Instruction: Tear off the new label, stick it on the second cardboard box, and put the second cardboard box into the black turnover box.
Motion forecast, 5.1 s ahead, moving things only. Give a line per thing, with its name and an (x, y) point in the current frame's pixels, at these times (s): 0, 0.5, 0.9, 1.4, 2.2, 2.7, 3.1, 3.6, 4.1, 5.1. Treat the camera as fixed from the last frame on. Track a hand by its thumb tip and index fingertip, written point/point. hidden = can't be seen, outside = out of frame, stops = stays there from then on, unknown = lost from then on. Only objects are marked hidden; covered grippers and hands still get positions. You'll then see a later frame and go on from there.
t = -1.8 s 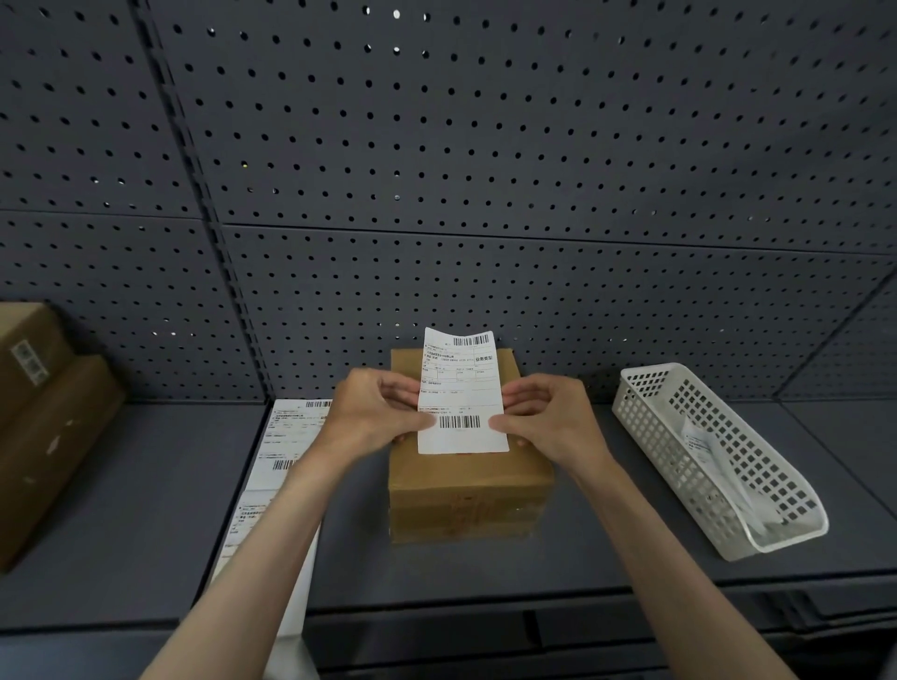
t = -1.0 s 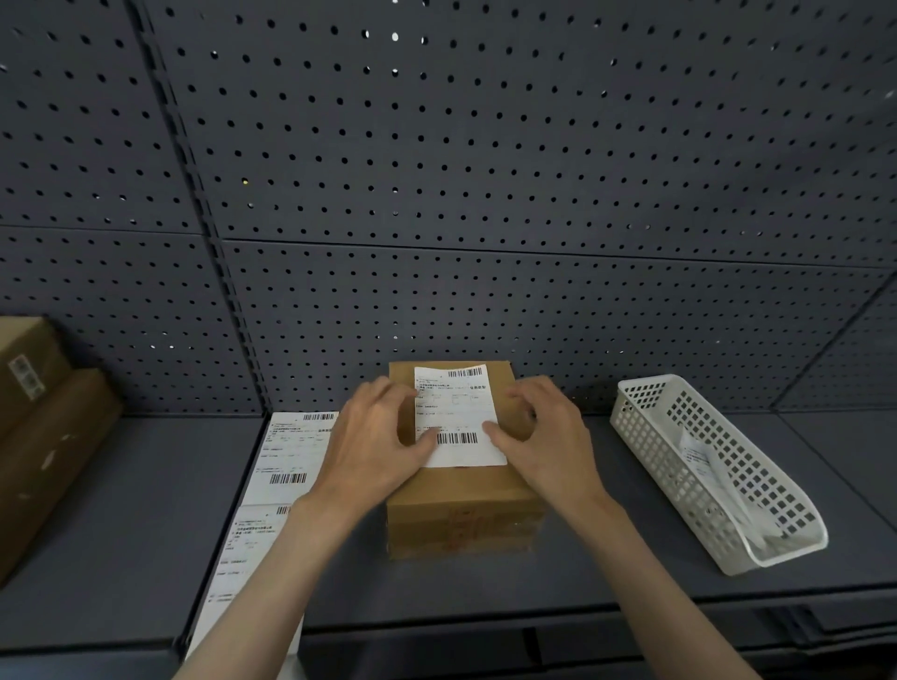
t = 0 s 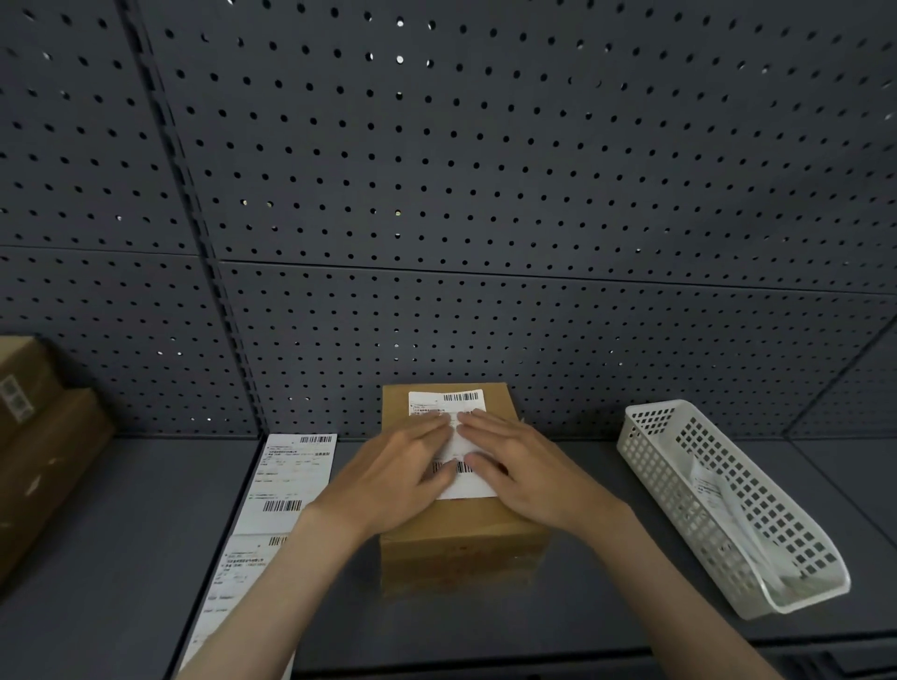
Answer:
white shipping label: (451, 439) (452, 439) (450, 443) (452, 442) (452, 444) (452, 444) (452, 444) (453, 448) (366, 445) hidden
small cardboard box: (458, 491) (458, 491) (458, 491) (458, 491) (458, 491) (458, 491) (458, 491) (455, 485) (373, 471) hidden
left hand: (460, 455)/(459, 409) (455, 435)/(454, 398) (440, 425)/(426, 383) (439, 438)/(426, 383) (435, 551)/(448, 477) (426, 564)/(428, 499) (430, 484)/(375, 428) (447, 497)/(405, 464) (351, 517)/(291, 469) unknown
right hand: (466, 453)/(455, 419) (459, 436)/(449, 400) (459, 431)/(462, 383) (472, 438)/(474, 389) (484, 545)/(465, 480) (502, 549)/(506, 491) (506, 476)/(548, 424) (482, 496)/(504, 475) (405, 512)/(432, 468) unknown

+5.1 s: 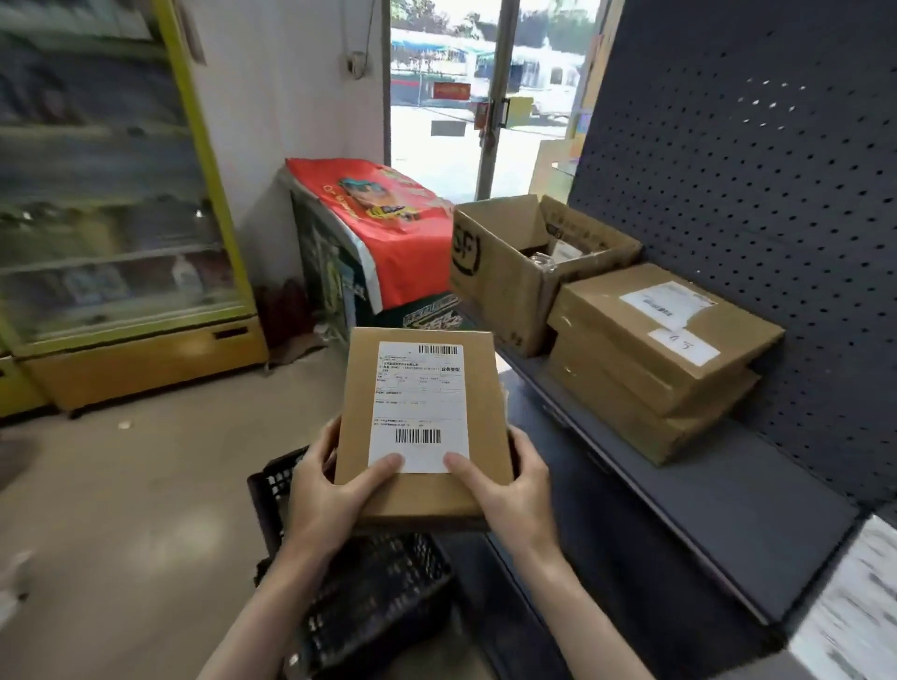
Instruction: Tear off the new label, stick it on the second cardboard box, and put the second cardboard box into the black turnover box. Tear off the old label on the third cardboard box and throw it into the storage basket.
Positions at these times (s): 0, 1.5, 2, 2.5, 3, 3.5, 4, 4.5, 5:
white shipping label: (419, 404) (304, 488) (303, 495) (301, 480) hidden hidden hidden hidden hidden
small cardboard box: (422, 426) (309, 493) (307, 498) (306, 484) hidden hidden hidden hidden hidden
flat cardboard box with handwritten note: (663, 334) (663, 334) (663, 334) (663, 334) (663, 334) (663, 334) (663, 334) (656, 339) (682, 356)
torn shipping label: (667, 303) (667, 303) (667, 303) (667, 303) (667, 303) (667, 303) (667, 303) (671, 311) (697, 324)
left hand: (402, 464)/(361, 414) (307, 510)/(287, 507) (303, 520)/(280, 517) (284, 486)/(264, 480) (341, 390)/(336, 384) (498, 354)/(500, 339) (573, 306)/(565, 283) (591, 293)/(570, 278) (639, 319)/(615, 301)
right hand: (445, 462)/(480, 428) (324, 498)/(334, 484) (323, 506)/(333, 487) (328, 461)/(342, 447) (386, 390)/(397, 368) (530, 396)/(555, 373) (695, 338)/(732, 355) (684, 352)/(735, 372) (718, 360)/(764, 374)

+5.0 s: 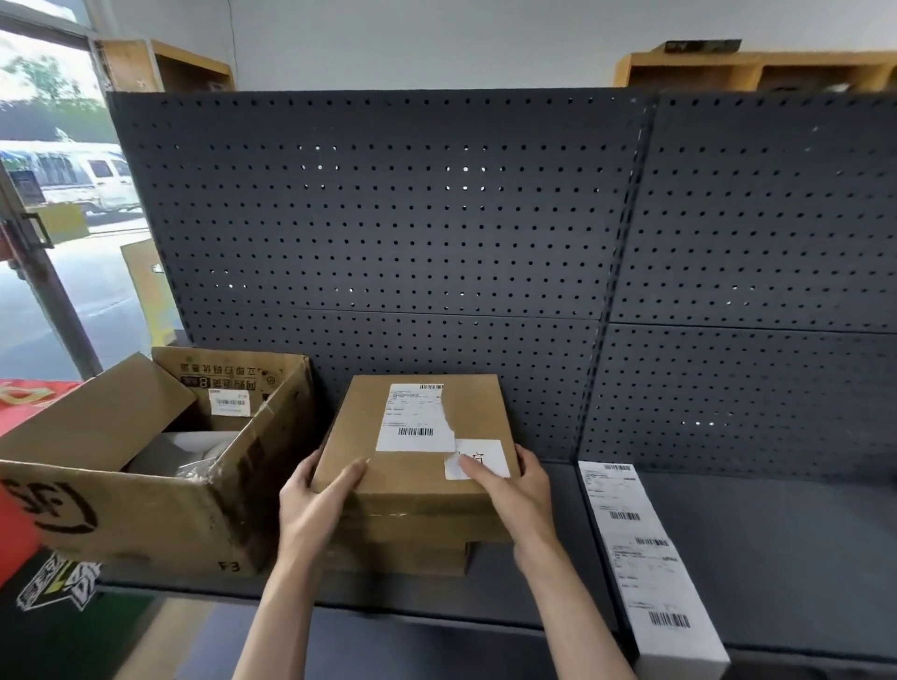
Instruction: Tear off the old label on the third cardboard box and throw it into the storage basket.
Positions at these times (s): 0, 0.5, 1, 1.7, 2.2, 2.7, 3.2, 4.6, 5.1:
flat cardboard box with handwritten note: (421, 450) (611, 474) (804, 516) (837, 524) (849, 522) stops
torn shipping label: (415, 418) (611, 440) (810, 482) (845, 492) (865, 482) (865, 482) (855, 474) stops
left hand: (369, 462)/(330, 447) (587, 495)/(539, 469) (809, 539)/(743, 511) (825, 551)/(764, 523) (860, 538)/(803, 490) (855, 550)/(809, 499) stops
right hand: (461, 462)/(494, 443) (700, 502)/(723, 477) outside outside outside (828, 521)/(818, 521) stops

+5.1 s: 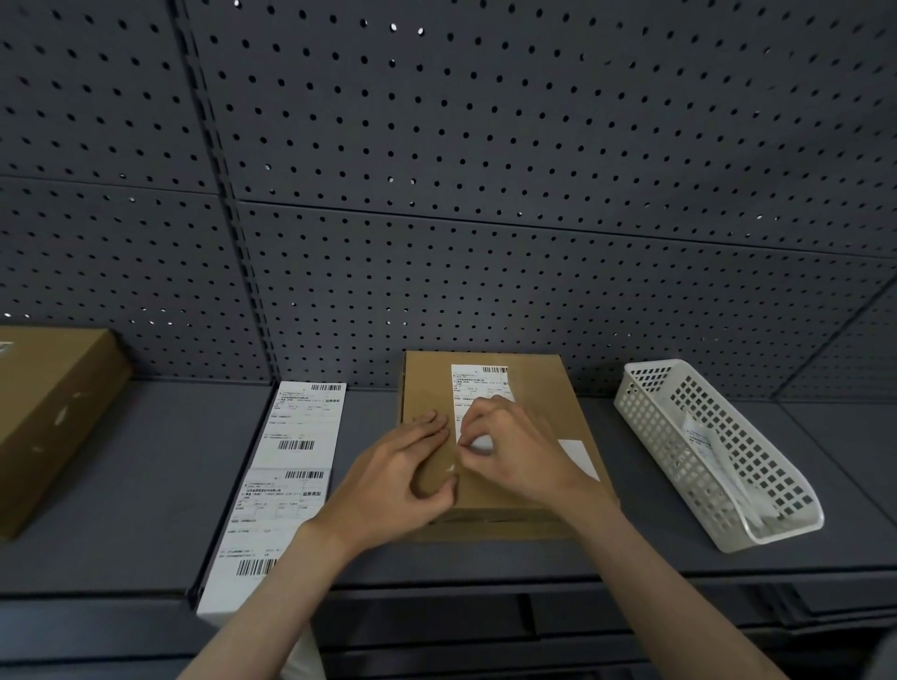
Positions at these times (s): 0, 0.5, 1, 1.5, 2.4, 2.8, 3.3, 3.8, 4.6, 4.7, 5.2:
torn shipping label: (482, 395) (484, 395) (483, 391) (481, 387) (483, 389) (484, 389) (486, 391) (482, 395) (501, 396) (504, 394) (668, 297)
right hand: (459, 445)/(457, 446) (457, 449)/(468, 455) (456, 435)/(468, 445) (459, 443)/(464, 446) (460, 449)/(469, 454) (455, 447)/(467, 447) (460, 442)/(465, 449) (478, 418)/(486, 428) (529, 373)/(526, 386) (534, 369)/(526, 378) (699, 278)/(703, 291)

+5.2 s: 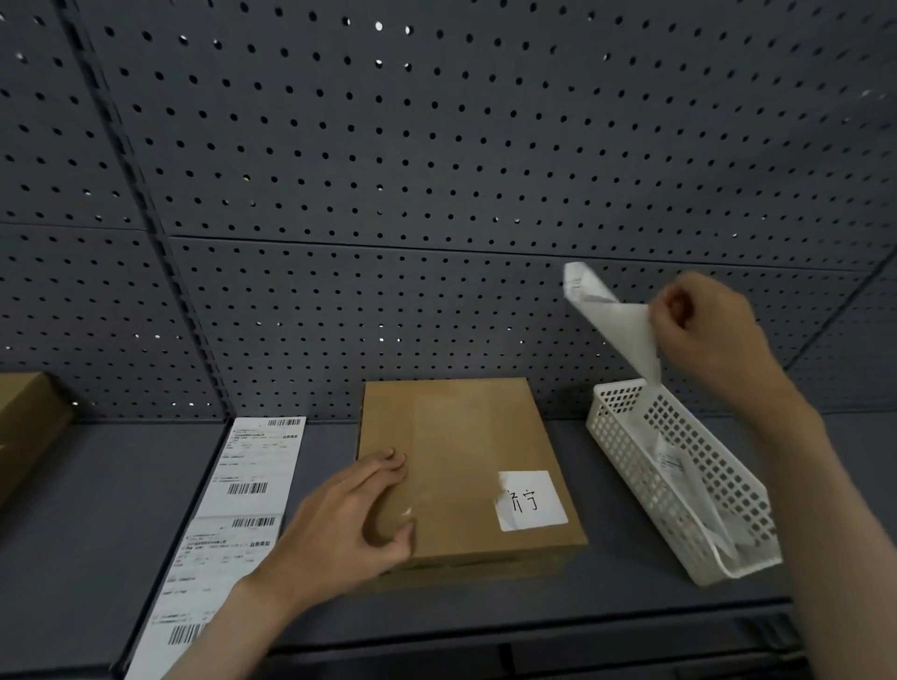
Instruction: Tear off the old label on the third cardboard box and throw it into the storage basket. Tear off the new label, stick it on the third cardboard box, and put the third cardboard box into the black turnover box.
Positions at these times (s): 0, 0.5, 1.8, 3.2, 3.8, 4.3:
torn shipping label: (621, 325) (727, 427) (688, 469) (659, 468) stops
long label backing strip: (224, 547) (224, 547) (224, 547) (224, 547) (224, 547) (180, 643)
left hand: (414, 531)/(409, 466) (414, 536)/(411, 471) (416, 534)/(413, 469) (232, 557)/(237, 538) (180, 636)/(189, 624) (95, 625)/(106, 654)
right hand: (655, 303)/(659, 316) (743, 453)/(757, 465) (676, 511)/(690, 469) (353, 529)/(352, 505) outside/(237, 626) (220, 614)/(225, 627)

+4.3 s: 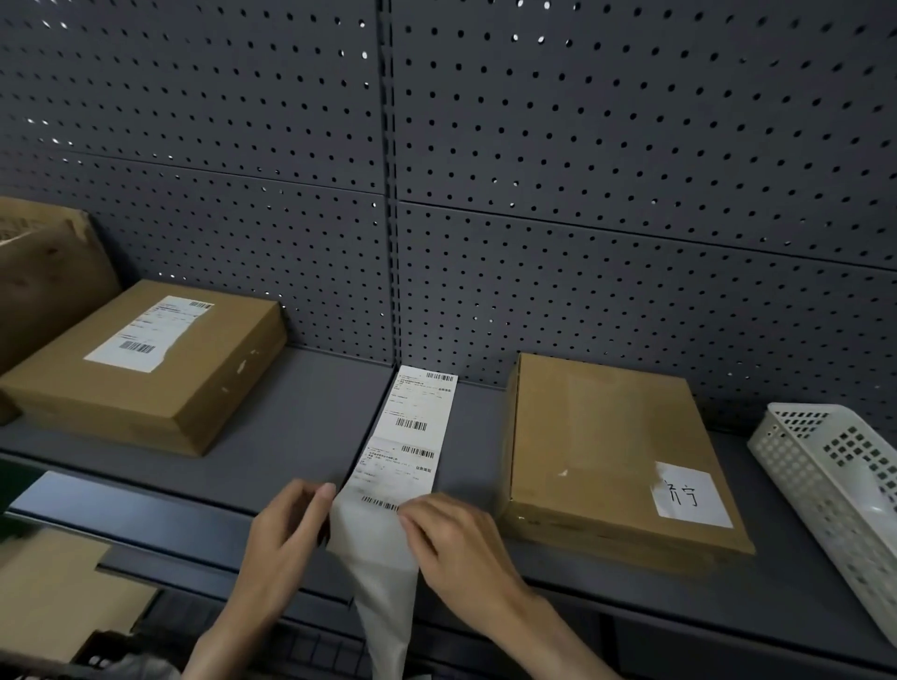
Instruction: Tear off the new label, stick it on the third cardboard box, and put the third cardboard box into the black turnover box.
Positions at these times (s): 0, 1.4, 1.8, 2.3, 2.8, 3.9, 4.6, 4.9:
white shipping label: (391, 480) (396, 452) (432, 449) (491, 425) (511, 388) (579, 384) (599, 401) (611, 394)
long label backing strip: (378, 526) (393, 535) (384, 523) (384, 514) (357, 502) (373, 475) stops
left hand: (331, 491)/(327, 517) (382, 501)/(381, 518) (349, 499)/(350, 527) (337, 506)/(324, 534) (291, 520)/(295, 537) (547, 352)/(560, 370) (571, 369)/(577, 377) (581, 370)/(585, 378)
right hand: (408, 513)/(406, 526) (398, 463)/(395, 472) (465, 404)/(457, 415) (517, 369)/(510, 375) (561, 347)/(553, 349) (571, 421)/(572, 426) (645, 406)/(640, 405) (657, 415)/(654, 413)

